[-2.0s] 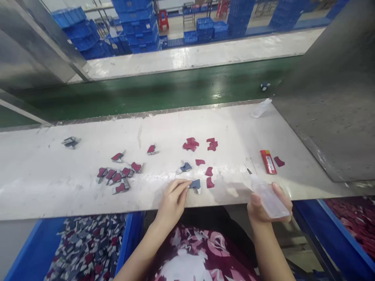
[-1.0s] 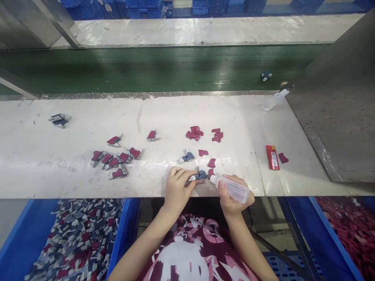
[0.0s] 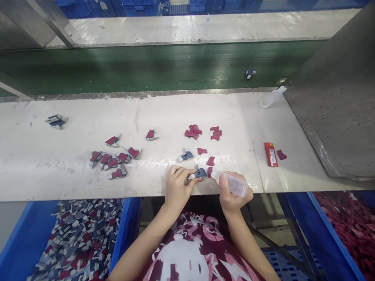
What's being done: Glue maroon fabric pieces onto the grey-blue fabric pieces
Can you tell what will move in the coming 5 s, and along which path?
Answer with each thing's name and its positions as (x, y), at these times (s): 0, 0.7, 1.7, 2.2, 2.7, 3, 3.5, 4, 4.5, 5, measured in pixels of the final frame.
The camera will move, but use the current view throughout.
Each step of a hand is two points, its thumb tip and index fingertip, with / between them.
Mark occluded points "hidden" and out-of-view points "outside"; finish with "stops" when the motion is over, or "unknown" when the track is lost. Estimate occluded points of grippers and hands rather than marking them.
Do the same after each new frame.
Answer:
translucent glue bottle: (233, 184) (228, 187) (229, 179) (252, 154) (248, 154) stops
grey-blue piece: (199, 173) (199, 174) (198, 174) (191, 171) stops
maroon fabric piece: (210, 162) (210, 162) (210, 162) (210, 162) (210, 162) (209, 159) (193, 169) (192, 170) (194, 173) (191, 174)
left hand: (198, 177)/(197, 173) (199, 178)/(197, 173) (198, 178)/(197, 175) (192, 175)/(190, 169) (191, 174)/(189, 169) (189, 174)/(188, 168) (187, 173)/(188, 165) (191, 175)/(189, 166) (191, 174)/(191, 167) (189, 175)/(190, 171)
right hand: (220, 176)/(223, 174) (215, 178)/(215, 179) (220, 171)/(219, 173) (244, 153)/(272, 150) (217, 162)/(220, 161) (207, 159)/(209, 161) (195, 170)/(196, 166) (196, 172)/(195, 170) (197, 173)/(192, 164) (195, 173)/(190, 168)

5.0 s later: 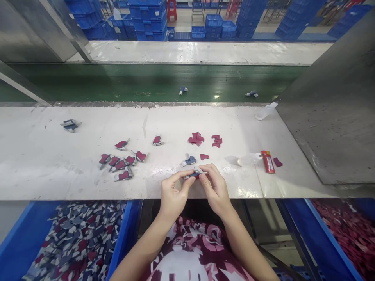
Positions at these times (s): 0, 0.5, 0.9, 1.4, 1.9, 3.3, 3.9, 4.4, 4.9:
grey-blue piece: (195, 173) (194, 171) (197, 179) (199, 185) (196, 184) hidden hidden (275, 183) (234, 184)
maroon fabric piece: (196, 176) (195, 170) (194, 176) (196, 179) (196, 181) hidden hidden hidden (238, 183)
grey-blue piece: (183, 91) (183, 91) (183, 91) (183, 91) (183, 91) (188, 77) hidden hidden (209, 125)
grey-blue piece: hidden hidden hidden hidden (273, 83) (273, 83) (273, 83) (244, 106) (226, 124)
left hand: (194, 177)/(195, 173) (190, 170)/(194, 168) (188, 169)/(196, 174) (194, 171)/(201, 179) (193, 172)/(199, 180) (190, 80)/(191, 79) (242, 82)/(233, 86) (238, 110)/(233, 110) (221, 139)/(218, 150)
right hand: (200, 174)/(195, 170) (200, 170)/(193, 167) (195, 184)/(194, 174) (201, 182)/(195, 180) (199, 182)/(201, 187) unknown

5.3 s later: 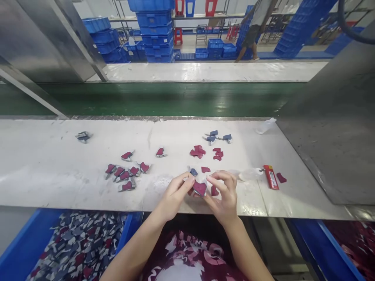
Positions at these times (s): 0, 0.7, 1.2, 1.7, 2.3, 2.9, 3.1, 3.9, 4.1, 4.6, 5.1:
translucent glue bottle: (249, 175) (249, 175) (249, 175) (244, 183) (222, 192) (223, 191) (226, 193) (225, 195) (218, 192) (217, 191) (227, 190)
grey-blue piece: (199, 189) (156, 172) (147, 167) stops
maroon fabric piece: (200, 188) (158, 172) (147, 166) stops
grey-blue piece: (193, 173) (193, 173) (193, 173) (196, 178) (198, 181) stops
left hand: (197, 176)/(196, 192) (158, 172)/(155, 177) (181, 177)/(177, 169) (194, 181)/(195, 177) (196, 185)/(196, 181) stops
right hand: (204, 186)/(204, 179) (211, 184)/(207, 183) (241, 182)/(242, 178) (230, 184)/(244, 174) (211, 187)/(213, 179) (212, 185)/(215, 178) (214, 186)/(216, 180) (213, 188)/(215, 182) (207, 186)/(209, 180) (207, 185)/(207, 180) (216, 184)/(215, 183)

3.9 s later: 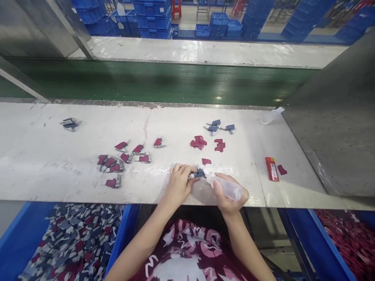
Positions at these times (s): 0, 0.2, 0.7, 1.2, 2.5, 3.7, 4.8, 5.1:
translucent glue bottle: (227, 188) (219, 185) (217, 183) (228, 182) (216, 178) stops
grey-blue piece: (199, 173) (198, 174) (198, 173) (198, 173) (192, 167) (199, 172) (203, 175) (207, 174)
maroon fabric piece: hidden hidden hidden hidden hidden (203, 172) (207, 177) (208, 181)
left hand: (197, 177)/(196, 175) (196, 177)/(196, 174) (196, 177)/(197, 174) (195, 177)/(196, 174) (192, 171)/(189, 166) (199, 177)/(197, 167) (204, 181)/(202, 171) (205, 184)/(207, 175)
right hand: (214, 181)/(216, 175) (208, 179)/(210, 173) (208, 179)/(209, 173) (218, 177)/(217, 176) (242, 148)/(240, 141) (209, 172)/(206, 169) (212, 174)/(204, 167) (213, 173)/(204, 173)

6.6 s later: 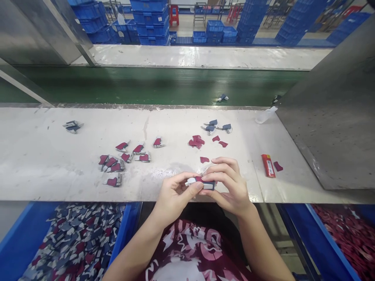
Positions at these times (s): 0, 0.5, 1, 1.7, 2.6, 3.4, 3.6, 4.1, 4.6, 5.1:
grey-blue piece: (143, 158) (143, 158) (143, 158) (143, 158) (143, 158) (255, 157) (255, 157) (252, 156) (252, 158) (218, 164)
maroon fabric piece: (144, 157) (144, 157) (144, 157) (144, 157) (144, 157) (255, 160) (251, 160) (250, 161) (248, 161) (219, 164)
grey-blue piece: (201, 183) (206, 188) (200, 193) (199, 192) (203, 171) hidden hidden hidden hidden hidden
maroon fabric piece: (200, 179) (203, 183) (204, 188) (201, 187) hidden hidden hidden hidden hidden hidden
grey-blue piece: (221, 98) (221, 98) (221, 98) (221, 98) (221, 98) (180, 96) (185, 98) (199, 105) (218, 113) (213, 116)
grey-blue piece: (277, 98) (277, 98) (277, 98) (277, 98) (277, 98) (277, 98) (277, 98) (244, 88) (224, 120) (224, 120)
left hand: (203, 182)/(203, 179) (204, 191)/(202, 176) (204, 200)/(201, 189) (201, 203)/(200, 178) (203, 178)/(198, 166) (183, 97)/(184, 95) (196, 95)/(201, 93) (229, 99)/(224, 98) (232, 122)/(228, 125) (214, 163)/(210, 177)
right hand: (201, 188)/(201, 180) (202, 190)/(206, 182) (198, 204)/(206, 191) (197, 201)/(209, 193) (213, 170)/(200, 164) (260, 155)/(249, 157) (256, 156)/(248, 157) (250, 156)/(247, 154) (251, 159)/(245, 155) (234, 167)/(213, 157)

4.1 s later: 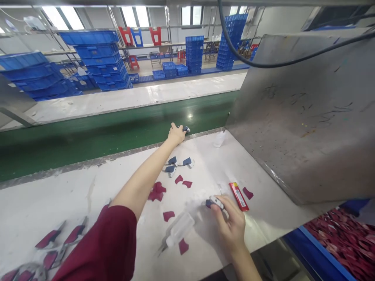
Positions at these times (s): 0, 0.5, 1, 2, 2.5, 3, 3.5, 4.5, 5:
translucent glue bottle: (179, 229) (179, 229) (179, 228) (180, 227) (181, 248) (196, 232) (197, 238) (195, 239) (200, 248)
grey-blue piece: (215, 204) (211, 220) (161, 263) (83, 234) stops
maroon fabric piece: (212, 217) (209, 223) (165, 259) (85, 232) stops
maroon fabric piece: (183, 247) (183, 247) (183, 247) (183, 247) (186, 225) (197, 208) stops
grey-blue piece: (170, 169) (170, 169) (170, 169) (170, 169) (170, 171) (152, 244) (161, 244) stops
grey-blue piece: (155, 149) (172, 156) stops
grey-blue piece: (186, 130) (185, 156) stops
left hand: (186, 132)/(183, 131) (182, 171)/(183, 171) (158, 259)/(161, 279) (80, 211)/(73, 218) (168, 174)/(168, 170) (145, 230)/(152, 233) (162, 249)/(158, 244) stops
right hand: (214, 204)/(211, 201) (212, 217)/(207, 207) (181, 262)/(161, 239) (181, 233)/(172, 219) (177, 261)/(174, 240) (196, 237)/(189, 222) (183, 241)/(192, 240) (180, 239)/(191, 245) (186, 247)/(199, 256)

